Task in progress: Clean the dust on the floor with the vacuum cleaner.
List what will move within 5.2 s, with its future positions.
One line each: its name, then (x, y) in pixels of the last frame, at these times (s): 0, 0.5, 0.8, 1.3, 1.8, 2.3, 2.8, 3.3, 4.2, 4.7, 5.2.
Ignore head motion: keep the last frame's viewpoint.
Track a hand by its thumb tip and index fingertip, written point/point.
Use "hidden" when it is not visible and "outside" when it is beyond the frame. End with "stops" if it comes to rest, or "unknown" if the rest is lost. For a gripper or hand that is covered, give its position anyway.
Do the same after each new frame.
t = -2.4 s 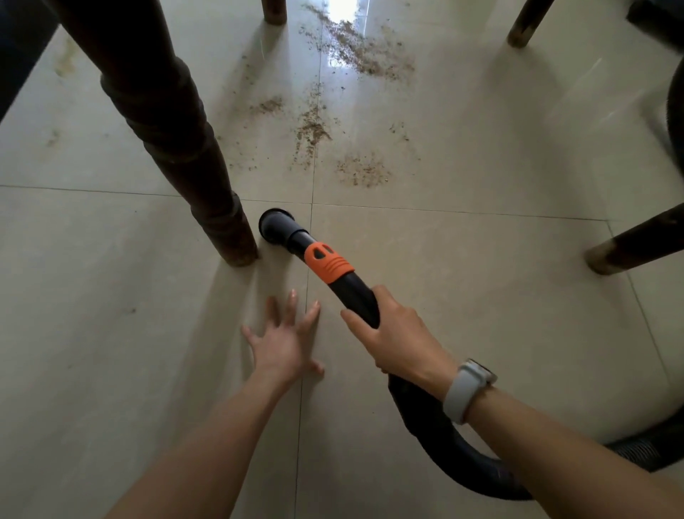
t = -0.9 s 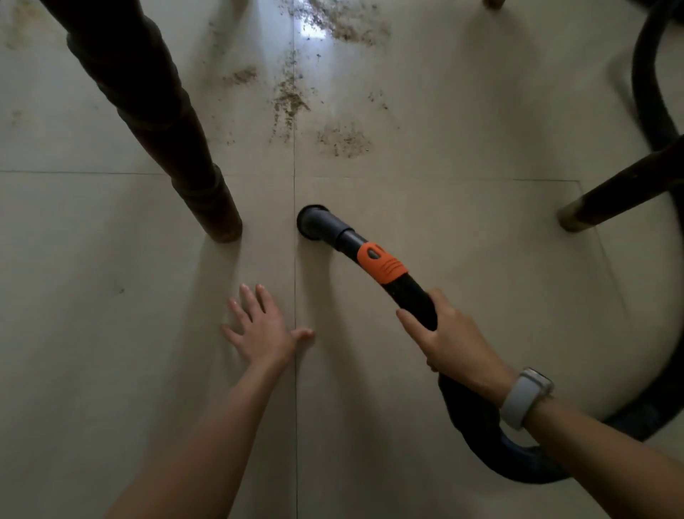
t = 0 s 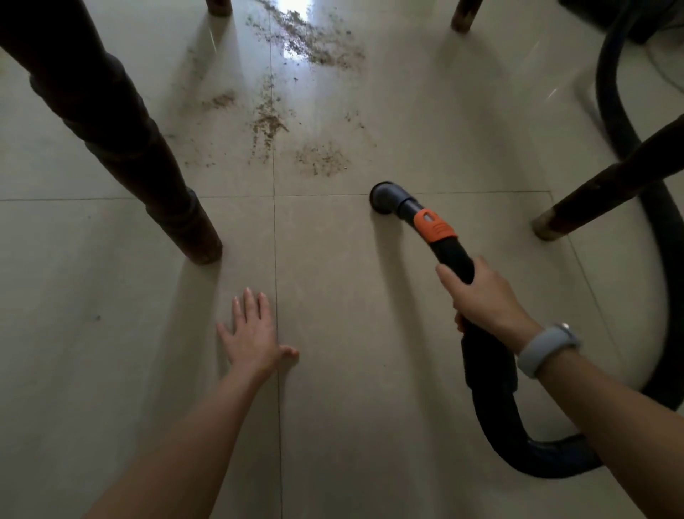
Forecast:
black vacuum hose with orange-trimmed handle and round nozzle: (454, 258) (414, 201) (387, 218) (363, 236) (368, 231) (385, 175) (350, 168) (335, 196) (370, 182) (376, 155) (385, 190)
left hand: (297, 346)/(257, 290) (298, 348)/(264, 278) (299, 348)/(263, 278) (292, 343)/(267, 282) (252, 258)/(247, 237) (395, 228)/(376, 240) (359, 188)/(376, 221) (342, 227)/(344, 244) (382, 200)/(376, 208) (385, 162)/(378, 186) (395, 206)/(383, 223)
right hand: (436, 266)/(449, 271) (397, 206)/(405, 213) (372, 224)/(380, 229) (347, 244)/(362, 247) (349, 244)/(368, 247) (372, 184)/(377, 200) (322, 157)/(331, 169) (315, 169)/(322, 185) (357, 146)/(360, 161) (369, 121)/(369, 138) (374, 150)/(379, 164)

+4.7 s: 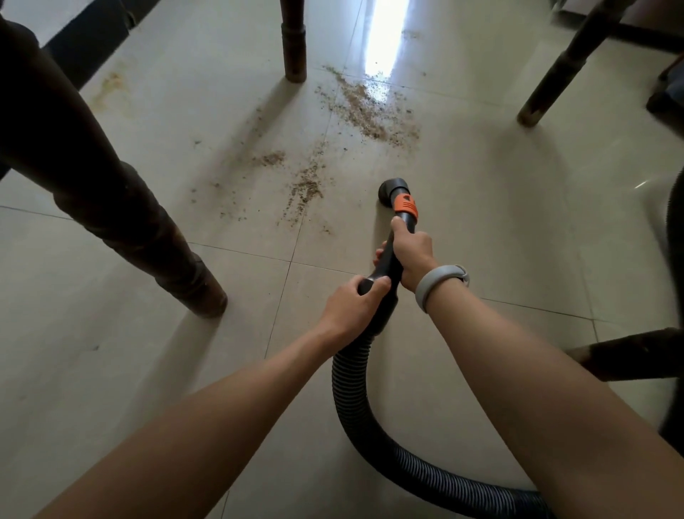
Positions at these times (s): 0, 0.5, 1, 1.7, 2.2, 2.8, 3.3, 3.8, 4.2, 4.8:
black vacuum hose with orange-trimmed handle and round nozzle: (390, 260) (391, 298) (373, 269) (343, 319) (392, 289) (303, 332) (281, 315) (280, 303) (307, 282) (279, 274)
left hand: (393, 275)/(383, 293) (392, 325)/(379, 334) (373, 294)/(360, 305) (351, 345)/(348, 353) (383, 313)/(373, 328) (310, 361)/(310, 382) (286, 342)/(292, 376) (282, 322)/(290, 351) (307, 297)/(308, 327) (277, 290)/(284, 322)
right hand: (393, 221)/(389, 238) (393, 250)/(394, 266) (371, 224)/(373, 243) (342, 263)/(340, 283) (392, 239)/(398, 253) (287, 273)/(298, 283) (260, 269)/(269, 284) (265, 251)/(279, 261) (299, 226)/(304, 248) (260, 225)/(269, 244)

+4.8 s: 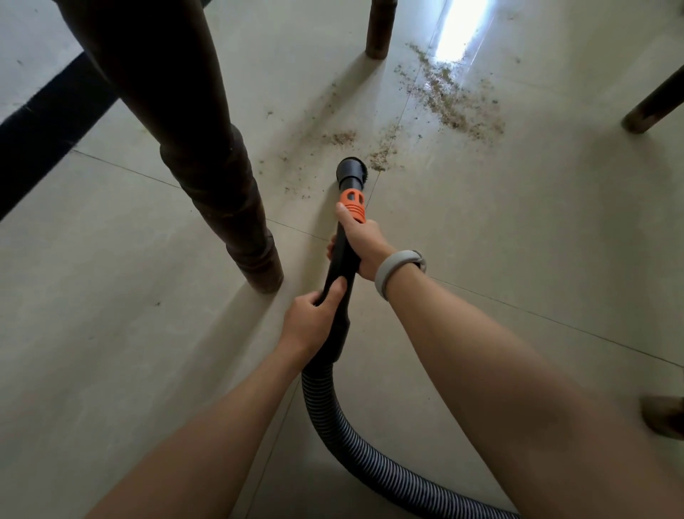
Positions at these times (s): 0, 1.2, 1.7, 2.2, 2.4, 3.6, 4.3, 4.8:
black vacuum hose with orange-trimmed handle and round nozzle: (344, 260) (411, 222) (369, 241) (384, 227) (372, 285) (356, 247) (348, 187) (335, 197)
left hand: (343, 277)/(344, 310) (409, 232)/(399, 262) (369, 247)/(365, 278) (386, 233)/(380, 266) (383, 302)/(377, 329) (304, 359)/(278, 301) stops
right hand: (332, 206)/(336, 227) (417, 182)/(413, 204) (373, 190)/(370, 213) (381, 178)/(381, 204) (354, 240)/(354, 257) (342, 263)/(356, 252) (337, 202)/(349, 197) (325, 215)/(336, 210)

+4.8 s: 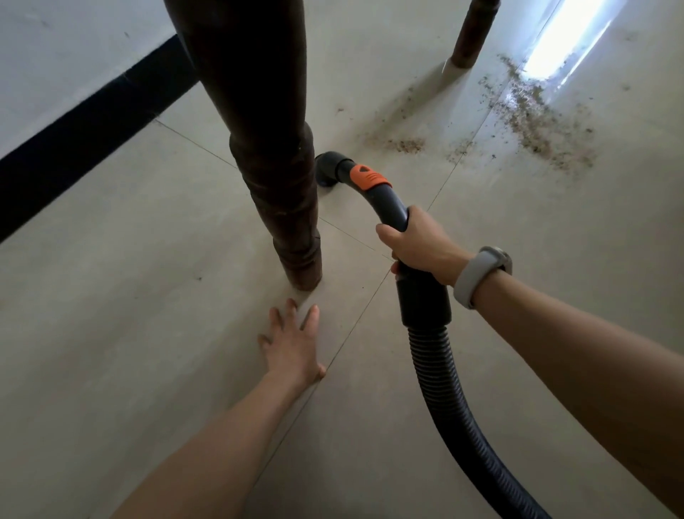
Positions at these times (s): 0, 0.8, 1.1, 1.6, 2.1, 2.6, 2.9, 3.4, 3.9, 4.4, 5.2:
black vacuum hose with orange-trimmed handle and round nozzle: (391, 210) (424, 208) (483, 218) (491, 210) (462, 195) (390, 185) (421, 185) (487, 217) (461, 246) (503, 259) (443, 190)
right hand: (377, 227)/(389, 223) (411, 225)/(428, 219) (473, 235)/(495, 229) (469, 224)/(485, 225) (440, 212)/(451, 213) (378, 202)/(397, 198) (406, 202)/(426, 200) (462, 230)/(473, 233) (440, 260)/(451, 257) (479, 268)/(494, 270) (424, 209)/(436, 212)

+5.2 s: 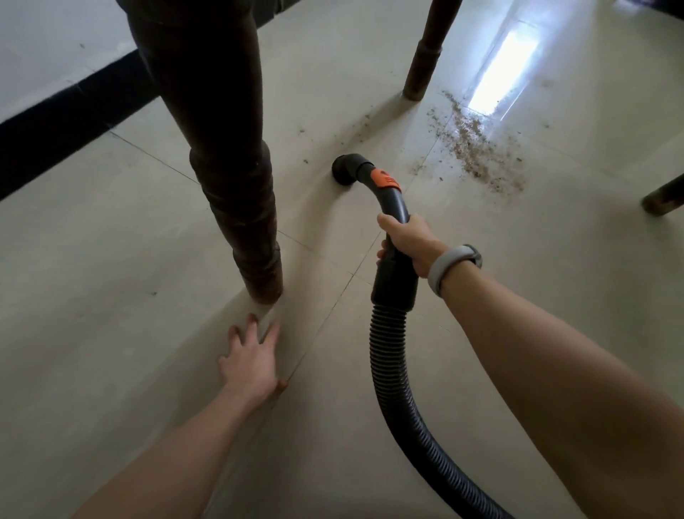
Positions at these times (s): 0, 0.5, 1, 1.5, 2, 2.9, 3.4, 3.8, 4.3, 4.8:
black vacuum hose with orange-trimmed handle and round nozzle: (394, 207) (347, 185) (417, 214) (460, 215) (447, 211) (510, 272) (542, 291) (543, 261) (482, 356) (450, 460)
left hand: (287, 376)/(274, 313) (286, 376)/(273, 313) (281, 376)/(272, 313) (323, 373)/(319, 316) (322, 374)/(320, 316) (332, 369)/(321, 319) (365, 383)/(359, 326) (367, 384)/(362, 326) (357, 382)/(353, 339) (305, 428)/(311, 397)
right hand: (378, 223)/(389, 226) (332, 197)/(339, 207) (400, 227)/(413, 229) (446, 226)/(460, 228) (430, 227)/(442, 227) (494, 283)/(508, 286) (522, 297)/(532, 304) (520, 267)/(526, 276) (461, 368)/(474, 370) (411, 378)/(421, 359)

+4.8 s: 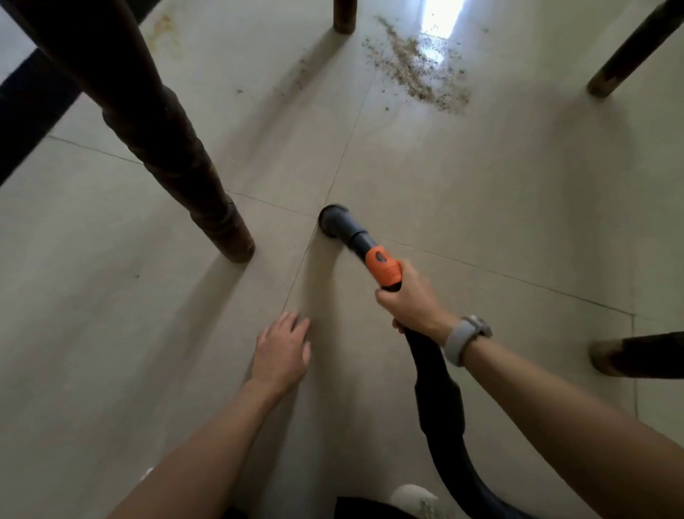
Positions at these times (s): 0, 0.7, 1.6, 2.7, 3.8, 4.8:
black vacuum hose with orange-trimmed handle and round nozzle: (423, 348) (497, 393) (456, 301) (492, 208) (450, 163) (487, 248)
left hand: (303, 359)/(303, 333) (299, 342)/(290, 313) (336, 343)/(325, 295) (338, 347)/(335, 284) stops
right hand: (380, 291)/(386, 273) (425, 336)/(428, 317) (440, 322)/(458, 318) (461, 234)/(488, 239) (427, 189)/(445, 186) (459, 284)/(482, 275)

